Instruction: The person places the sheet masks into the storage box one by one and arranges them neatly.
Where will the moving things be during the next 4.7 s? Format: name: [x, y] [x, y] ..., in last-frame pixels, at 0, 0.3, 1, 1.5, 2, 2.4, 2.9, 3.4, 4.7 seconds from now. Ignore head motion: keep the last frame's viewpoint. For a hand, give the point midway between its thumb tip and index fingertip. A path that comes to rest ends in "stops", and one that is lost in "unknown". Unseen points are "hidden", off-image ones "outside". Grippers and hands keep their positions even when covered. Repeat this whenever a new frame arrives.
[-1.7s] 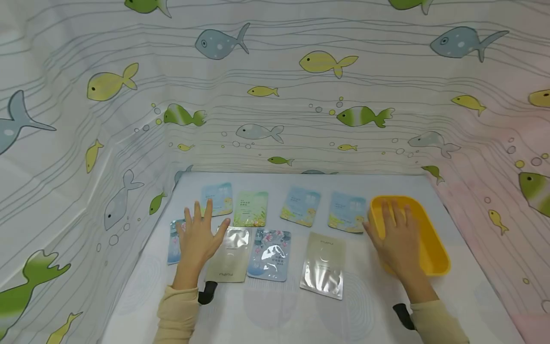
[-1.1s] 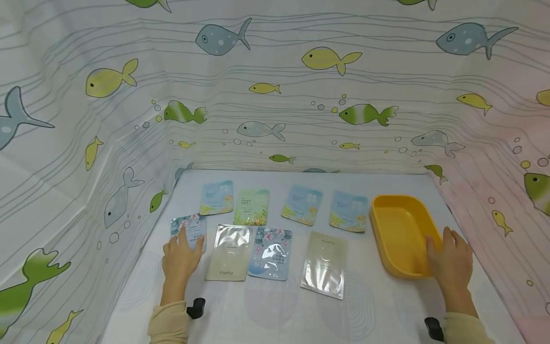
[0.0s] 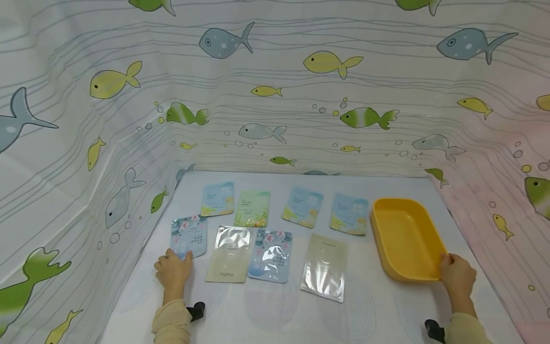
blue floral sheet mask packet: [188, 237] [188, 237] [188, 238] [187, 238] [185, 235] [187, 226] [194, 208] [228, 200] [321, 201]
left hand: [171, 256] [168, 261] [166, 262] [163, 261] [163, 255] [163, 245] [168, 229] [200, 219] [291, 211]

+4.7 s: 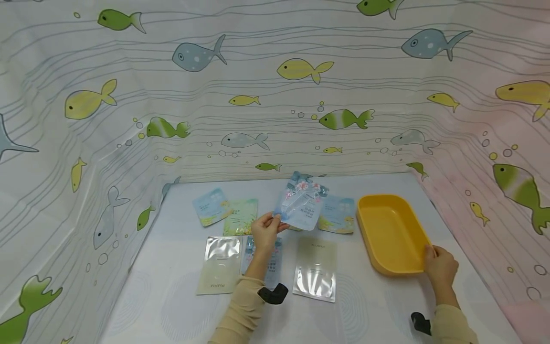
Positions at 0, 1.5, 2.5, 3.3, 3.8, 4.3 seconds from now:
blue floral sheet mask packet: [302, 203] [374, 225] [381, 238] [391, 245] [383, 236] [390, 244]
left hand: [275, 215] [349, 229] [366, 242] [371, 247] [369, 248] [380, 256]

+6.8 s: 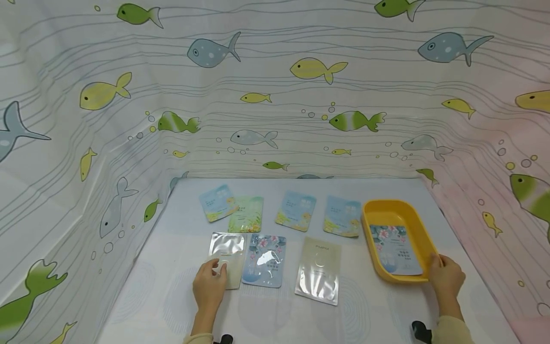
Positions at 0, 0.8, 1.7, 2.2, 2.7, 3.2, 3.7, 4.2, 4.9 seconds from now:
beige sheet mask packet: [224, 260] [224, 260] [223, 260] [224, 260] [222, 260] [226, 246] [253, 239] [281, 235] [322, 229]
left hand: [215, 266] [207, 278] [198, 284] [194, 285] [189, 280] [196, 269] [225, 262] [253, 254] [292, 244]

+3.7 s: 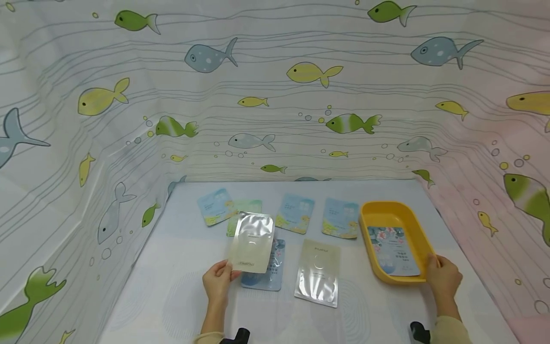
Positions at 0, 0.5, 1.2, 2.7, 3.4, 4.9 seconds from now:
beige sheet mask packet: [252, 242] [280, 238] [320, 230] [375, 240] [381, 242] [394, 253]
left hand: [224, 265] [252, 257] [291, 246] [353, 249] [365, 249] [382, 265]

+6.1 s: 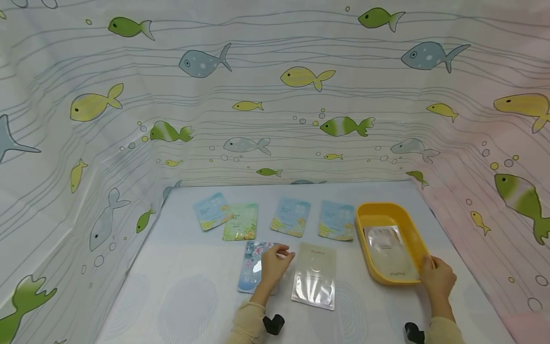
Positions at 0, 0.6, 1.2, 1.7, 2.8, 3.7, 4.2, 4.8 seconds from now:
blue floral sheet mask packet: [257, 266] [257, 266] [257, 266] [260, 269] [261, 261] [299, 243] [321, 233] [353, 232]
left hand: [286, 252] [250, 271] [236, 284] [236, 288] [235, 278] [274, 252] [296, 239] [330, 236]

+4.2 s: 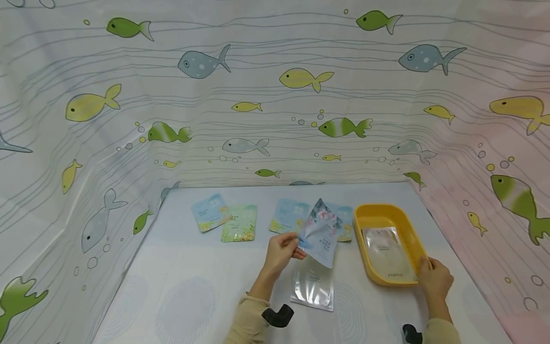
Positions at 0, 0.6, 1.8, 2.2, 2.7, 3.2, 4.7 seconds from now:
blue floral sheet mask packet: [321, 233] [352, 232] [371, 246] [377, 248] [384, 251] [388, 254] [389, 255]
left hand: [295, 240] [329, 237] [355, 247] [361, 252] [370, 260] [374, 266] [300, 274]

